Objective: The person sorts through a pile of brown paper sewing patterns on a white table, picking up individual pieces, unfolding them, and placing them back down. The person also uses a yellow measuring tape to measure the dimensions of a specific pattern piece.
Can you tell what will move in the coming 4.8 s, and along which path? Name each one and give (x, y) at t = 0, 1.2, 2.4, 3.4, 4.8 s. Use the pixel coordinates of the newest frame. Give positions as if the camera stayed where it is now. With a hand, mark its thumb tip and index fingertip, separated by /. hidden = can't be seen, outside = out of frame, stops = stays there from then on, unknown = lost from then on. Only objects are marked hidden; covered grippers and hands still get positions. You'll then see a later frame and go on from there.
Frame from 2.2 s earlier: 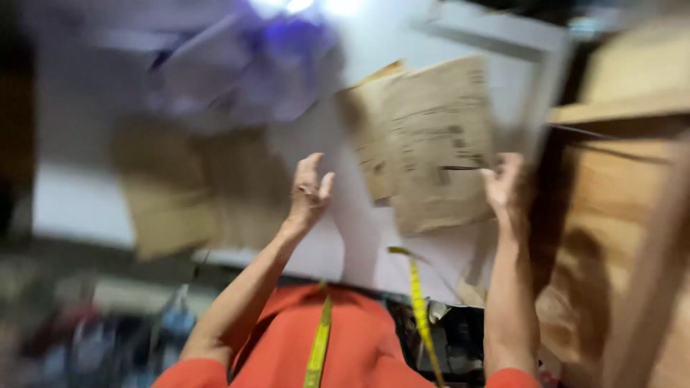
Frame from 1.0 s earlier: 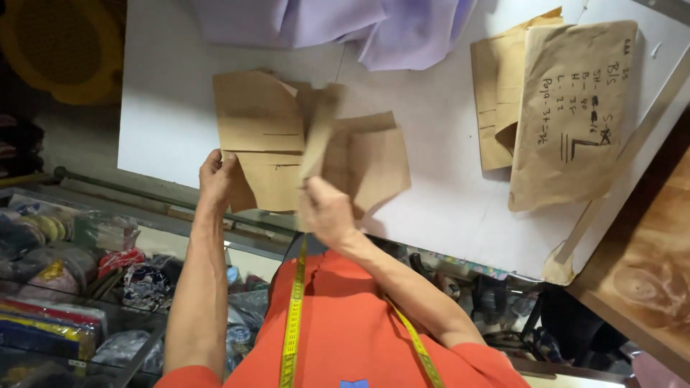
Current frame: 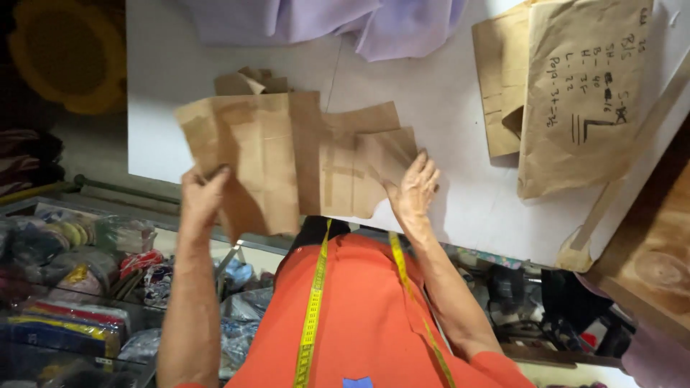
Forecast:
taped brown paper pattern piece: (307, 162) (391, 162) (495, 189) stops
brown paper sleeve pattern marked XL: hidden hidden (347, 154) (227, 121) (306, 141)
long brown paper pattern marked 24 and 20: hidden hidden hidden (273, 175) (369, 157)
left hand: (231, 168)/(224, 161) (325, 161)/(329, 166) (295, 160)/(265, 135) (183, 165)/(177, 160) (299, 140)/(301, 158)
right hand: (383, 185)/(423, 153) (515, 202)/(512, 202) (377, 169)/(400, 146) (285, 149)/(299, 144) (389, 178)/(384, 177)

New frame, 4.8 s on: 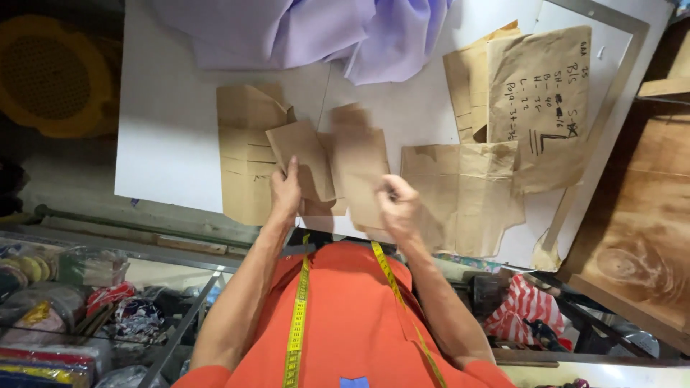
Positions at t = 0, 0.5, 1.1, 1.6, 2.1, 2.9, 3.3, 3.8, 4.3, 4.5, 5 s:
long brown paper pattern marked 24 and 20: (361, 170) (415, 170) (388, 180) (397, 179) (413, 168) (409, 184) (401, 190) (397, 196) (394, 185) (381, 179) (354, 169)
left hand: (294, 157)/(294, 175) (357, 159)/(362, 157) (368, 194)/(368, 183) (402, 204)/(383, 164) (318, 161)/(318, 160) (307, 184)/(304, 171) (313, 165)/(289, 162) (302, 183)/(292, 169) (284, 147)/(284, 150) (272, 145)/(272, 152) (243, 156)/(241, 163)
right hand: (380, 189)/(376, 188) (435, 193)/(437, 182) (415, 191)/(425, 195) (428, 193)/(420, 200) (531, 203)/(517, 208) (543, 216)/(537, 220) (527, 217)/(523, 226) (532, 231)/(523, 234) (541, 221)/(538, 231) (526, 207)/(521, 217) (495, 195)/(499, 193)

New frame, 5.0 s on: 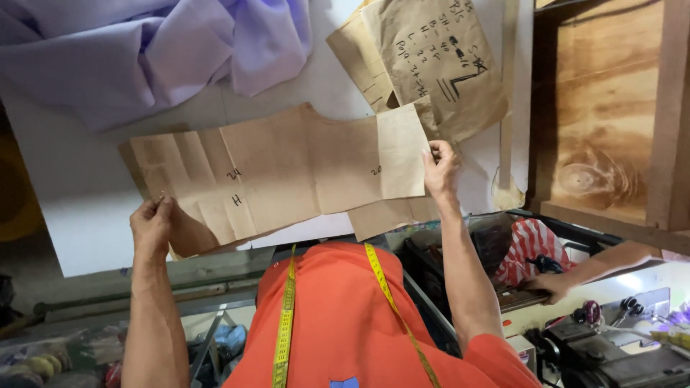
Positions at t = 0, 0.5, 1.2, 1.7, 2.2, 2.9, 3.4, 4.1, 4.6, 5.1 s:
yellow measuring tape: (383, 282) (383, 281) (415, 235) (348, 208) (332, 210) (326, 213) (325, 208) (325, 206) (325, 203) (328, 201)
left hand: (169, 198)/(172, 205) (264, 207)/(264, 197) (353, 197)/(350, 196) (301, 139)/(297, 142) (296, 116)/(296, 116) (298, 111)/(293, 113) (299, 112)/(292, 113) (299, 111)/(293, 112) stops
right hand: (425, 152)/(429, 148) (371, 270)/(369, 271) (395, 195)/(391, 194) (350, 219)/(349, 218) (331, 217)/(332, 225) (328, 214)/(341, 227) (328, 214)/(337, 228) (329, 214)/(340, 228) (330, 215)/(341, 227) (329, 219)/(333, 227)

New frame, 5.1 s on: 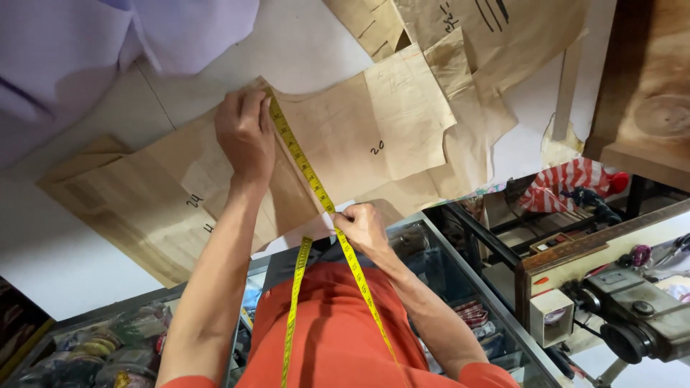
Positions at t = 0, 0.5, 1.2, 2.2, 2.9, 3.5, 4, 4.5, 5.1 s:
taped brown paper pattern piece: (466, 151) (466, 151) (466, 151) (466, 151) (466, 151) (466, 151) (466, 151) (397, 160) (389, 162)
long brown paper pattern marked 24 and 20: (278, 167) (278, 167) (278, 167) (260, 165) (266, 169) (327, 103) outside outside outside
yellow measuring tape: (329, 207) (320, 207) (317, 220) outside stops
left hand: (267, 98)/(261, 99) (288, 132)/(264, 101) (268, 161)/(229, 133) (223, 215)/(168, 209) (209, 218)/(207, 218) (290, 202)/(282, 192) outside (361, 194)/(345, 193) (343, 210)/(336, 203)
right hand: (334, 219)/(340, 226) (334, 219)/(342, 228) (337, 226)/(346, 236) (406, 135)/(445, 110) (413, 138)/(430, 124) (487, 80)/(486, 74) (496, 124)/(533, 101) (455, 188)/(459, 184) (409, 171)/(435, 128)

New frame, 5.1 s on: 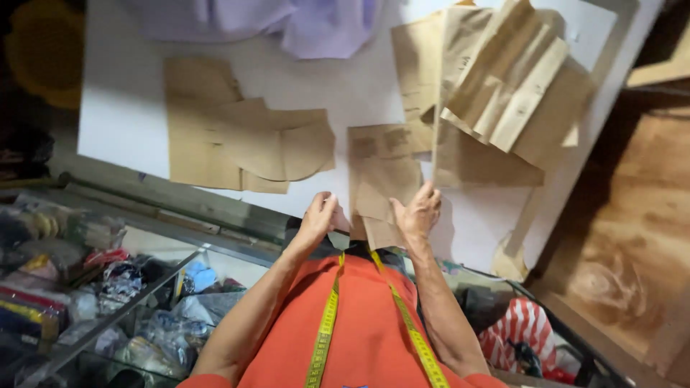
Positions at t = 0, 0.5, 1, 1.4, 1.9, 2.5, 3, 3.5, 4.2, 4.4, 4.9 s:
taped brown paper pattern piece: (383, 181) (311, 180) (239, 155) (246, 172) (236, 171) (265, 176) (266, 181) (270, 192) (278, 184) (282, 184) (314, 141)
brown paper pattern piece with slits: (199, 127) (199, 127) (194, 109) (207, 112) (224, 114) (232, 127) (226, 130) (224, 132) (203, 127) stops
brown paper sleeve pattern marked XL: (250, 138) (250, 138) (250, 138) (250, 138) (249, 131) (256, 128) (256, 128) (231, 145) (98, 128) stops
left hand: (332, 195)/(330, 194) (195, 159)/(189, 151) (203, 169)/(178, 138) (203, 166)/(176, 133) (204, 124)/(202, 123) (195, 133)/(203, 134) (191, 139)/(201, 140) (194, 136)/(205, 138) (225, 172)/(215, 150) (231, 197)/(217, 158) (235, 193)/(222, 158)
right hand: (392, 202)/(426, 182) (352, 211)/(353, 208) (255, 150)/(255, 98) (264, 160)/(283, 147) (266, 168)/(275, 154) (288, 185)/(298, 136) (293, 179)/(293, 128) (305, 176)/(311, 163) (284, 218)/(275, 174) (298, 209)/(285, 183) (342, 166)/(341, 166)

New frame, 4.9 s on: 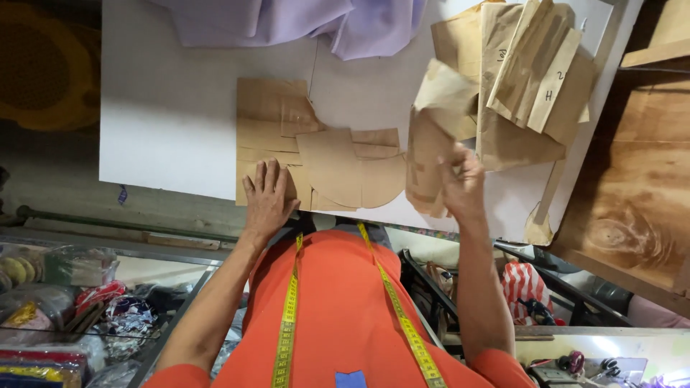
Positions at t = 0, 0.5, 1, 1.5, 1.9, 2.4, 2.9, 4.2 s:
taped brown paper pattern piece: (437, 140) (360, 171) (363, 177) (386, 179) (368, 161) hidden hidden hidden
brown paper pattern piece with slits: (272, 138) (272, 138) (272, 138) (288, 150) (289, 145) (349, 160) (374, 143) (540, 165)
brown paper sleeve pattern marked XL: (329, 165) (319, 154) (335, 155) hidden hidden hidden hidden hidden
left hand: (298, 202)/(284, 168) (312, 158)/(305, 135) (322, 152)/(321, 145) (263, 145)/(223, 126) (263, 150)/(256, 148) (326, 159)/(307, 147) (342, 151)/(336, 144) outside
right hand: (437, 162)/(436, 161) (384, 173)/(378, 157) (374, 180)/(375, 164) (403, 171)/(404, 165) (379, 162)/(388, 151) (359, 163)/(366, 149) (436, 164)/(411, 152) (560, 179)/(552, 174)

